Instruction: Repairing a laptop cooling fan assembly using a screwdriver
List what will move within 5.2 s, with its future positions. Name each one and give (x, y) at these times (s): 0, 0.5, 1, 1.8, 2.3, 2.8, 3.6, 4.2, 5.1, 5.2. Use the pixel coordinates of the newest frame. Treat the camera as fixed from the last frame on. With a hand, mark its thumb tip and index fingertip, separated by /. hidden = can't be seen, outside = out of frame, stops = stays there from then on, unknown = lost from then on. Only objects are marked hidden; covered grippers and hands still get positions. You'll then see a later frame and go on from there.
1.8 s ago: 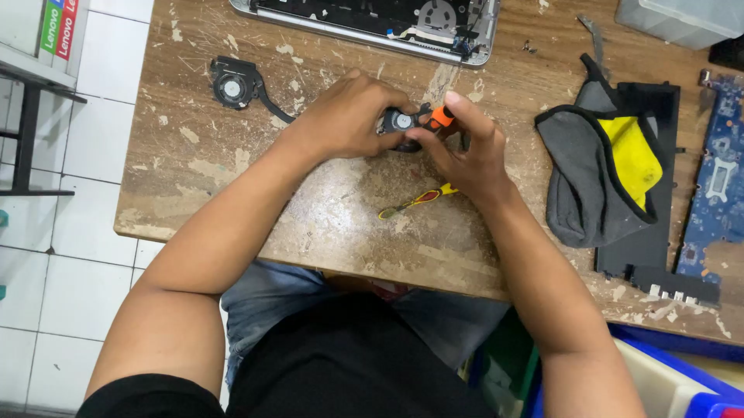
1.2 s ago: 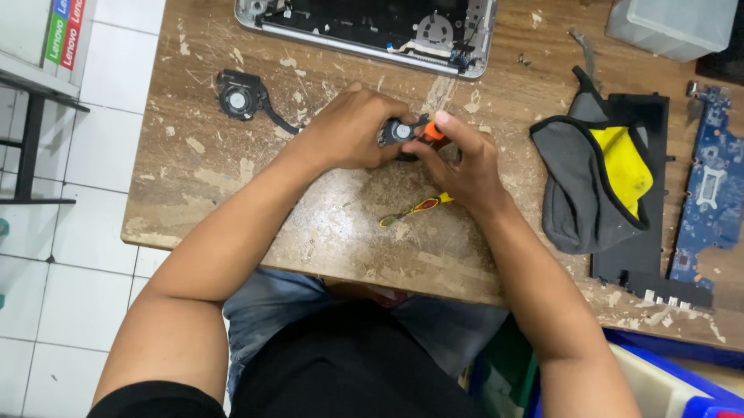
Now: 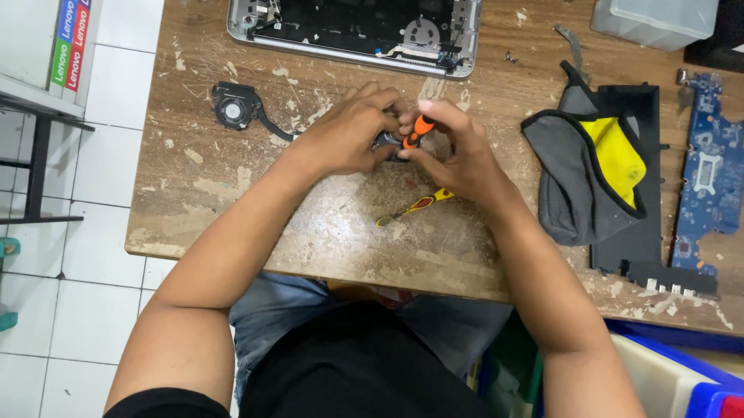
orange and black screwdriver: (420, 129) (417, 133) (418, 138) (421, 139) (417, 138) (427, 130) (426, 134) (423, 134) (457, 103) (462, 99)
black heat pipe cooling assembly: (293, 137) (297, 141) stops
left hand: (392, 154)/(392, 148) (391, 151)/(391, 151) (393, 155)/(388, 153) (383, 157)/(388, 154) (380, 160)/(390, 156) (390, 161)/(392, 157) (394, 155)/(389, 155) (396, 152)/(394, 149) (395, 155)/(407, 142) (393, 159)/(404, 145)
right hand: (402, 152)/(419, 101) (405, 152)/(411, 112) (409, 152)/(405, 120) (409, 155)/(406, 120) (406, 155)/(402, 122) (411, 149)/(413, 108) (412, 147)/(409, 104) (417, 147)/(412, 105) (444, 112)/(475, 63) (448, 106)/(482, 57)

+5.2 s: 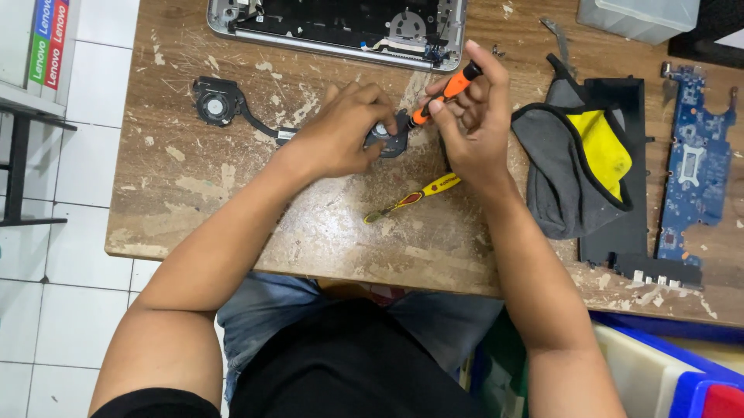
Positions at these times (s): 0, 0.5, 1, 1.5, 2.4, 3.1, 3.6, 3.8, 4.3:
black heat pipe cooling assembly: (286, 136) (292, 133) (298, 136) (299, 135) (297, 136) (293, 155) stops
left hand: (381, 154)/(392, 140) (387, 162)/(383, 150) (387, 161)/(383, 148) (386, 149)/(382, 141) (396, 154)/(383, 134) (360, 87)/(345, 82) (359, 85)/(344, 87) (355, 78)/(338, 84) (328, 57)/(322, 65)
right hand: (436, 100)/(469, 49) (433, 91)/(464, 44) (435, 90)/(463, 44) (433, 91)/(464, 44) (431, 91)/(462, 44) (432, 92)/(461, 46) (433, 91)/(465, 44) (440, 89)/(473, 43) (439, 88)/(487, 37)

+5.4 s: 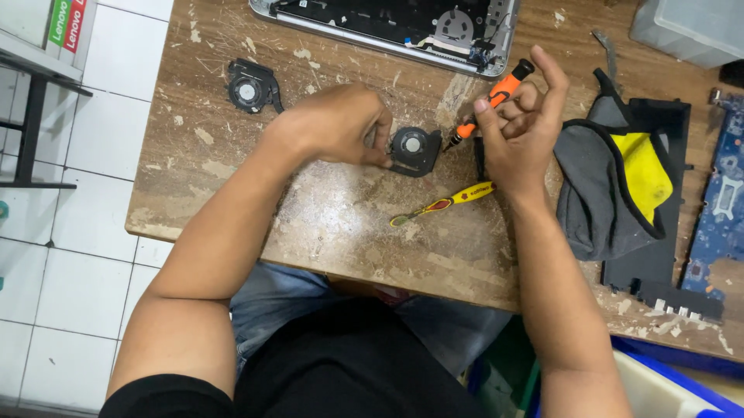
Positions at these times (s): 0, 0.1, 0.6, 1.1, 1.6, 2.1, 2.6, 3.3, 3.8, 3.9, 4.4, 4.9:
left hand: (384, 172)/(370, 160) (393, 140)/(388, 121) (395, 121)/(429, 114) (391, 104)/(417, 102) (381, 93)/(398, 82) (371, 87)/(378, 96) (371, 91)/(390, 90) (377, 96)/(394, 78) (379, 96)/(401, 79) (379, 93)/(400, 79) (389, 100)/(398, 86) (391, 119)/(388, 114)
right hand: (485, 98)/(531, 56) (482, 97)/(534, 54) (492, 95)/(543, 72) (488, 97)/(541, 57) (484, 99)/(534, 60) (484, 98)/(534, 60) (483, 98)/(531, 62) (482, 99)/(529, 61) (480, 99)/(523, 62) (478, 100)/(523, 62) (480, 100)/(525, 61) (475, 102)/(516, 65)

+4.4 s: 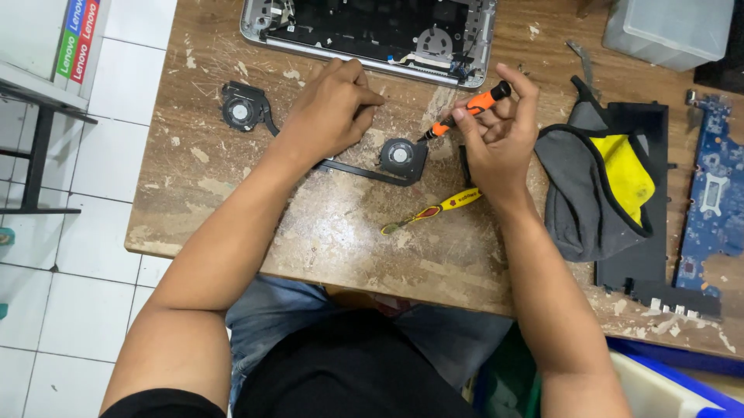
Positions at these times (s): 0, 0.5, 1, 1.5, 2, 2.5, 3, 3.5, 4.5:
orange and black screwdriver: (471, 109) (467, 110) (449, 120) (432, 135) (422, 140) (415, 142) (409, 141) (414, 141) (404, 144)
black heat pipe cooling assembly: (328, 163) (328, 163) (341, 168) (356, 166) (359, 167) (361, 168) (362, 168) (363, 169) (288, 135)
left hand: (375, 113)/(383, 100) (377, 130)/(374, 126) (376, 160)/(393, 140) (385, 150)/(398, 136) (386, 151)/(398, 136) (384, 151)/(396, 136) (384, 152)/(395, 138) (383, 151)/(397, 139) (380, 166)/(386, 158)
right hand: (460, 109)/(498, 70) (456, 111)/(490, 74) (434, 134)/(472, 81) (420, 149)/(461, 103) (408, 152)/(444, 111) (404, 152)/(431, 116) (399, 156)/(415, 122) (399, 153)/(421, 121) (399, 158)/(397, 128)

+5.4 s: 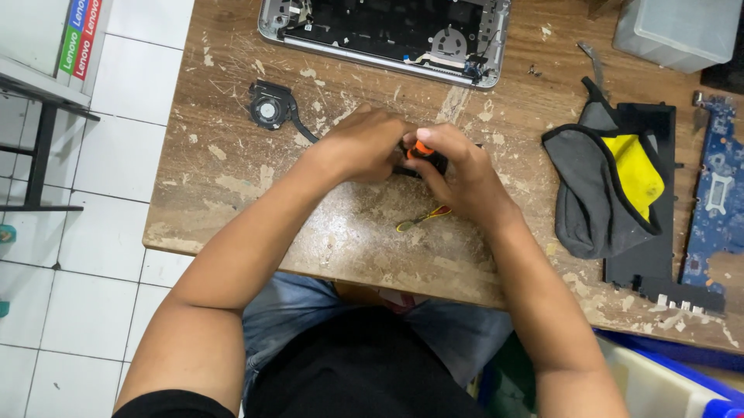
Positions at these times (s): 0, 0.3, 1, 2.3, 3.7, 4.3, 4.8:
orange and black screwdriver: (422, 149) (418, 152) (419, 150) (419, 153) (425, 149) (436, 139) (474, 115)
left hand: (385, 168)/(398, 158) (381, 166)/(404, 157) (392, 165)/(398, 160) stops
right hand: (404, 164)/(412, 129) (408, 163)/(409, 137) (408, 161)/(409, 133) (408, 164)/(415, 134) (411, 160)/(418, 127) (428, 153)/(451, 110) (459, 127)/(509, 80)

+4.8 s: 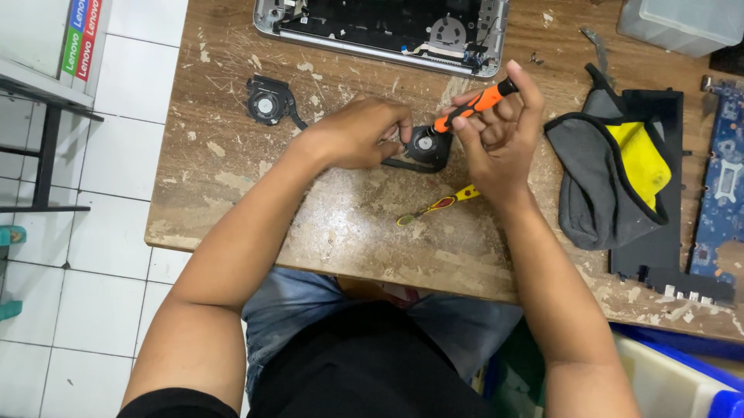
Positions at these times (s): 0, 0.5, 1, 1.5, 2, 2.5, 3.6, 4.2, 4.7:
orange and black screwdriver: (474, 106) (483, 101) (494, 101) (490, 115) (485, 122) (481, 125) (490, 125) (476, 142) (476, 142)
black heat pipe cooling assembly: (306, 128) (306, 128) (352, 152) (352, 152) (352, 152) (319, 137) (291, 146) (271, 152) (270, 152)
left hand: (397, 155)/(403, 147) (419, 149)/(411, 144) (386, 101)/(384, 95) (391, 93)/(391, 94) (389, 83)/(394, 79) (421, 173)/(448, 133) (410, 177)/(437, 115) (397, 173)/(415, 111) (397, 169)/(414, 115)
right hand: (459, 118)/(509, 69) (467, 109)/(529, 62) (481, 98)/(526, 54) (478, 100)/(493, 72) (473, 105)/(487, 79) (469, 108)/(478, 77) (473, 110)/(494, 84) (435, 159)/(446, 112) (437, 168)/(444, 129)

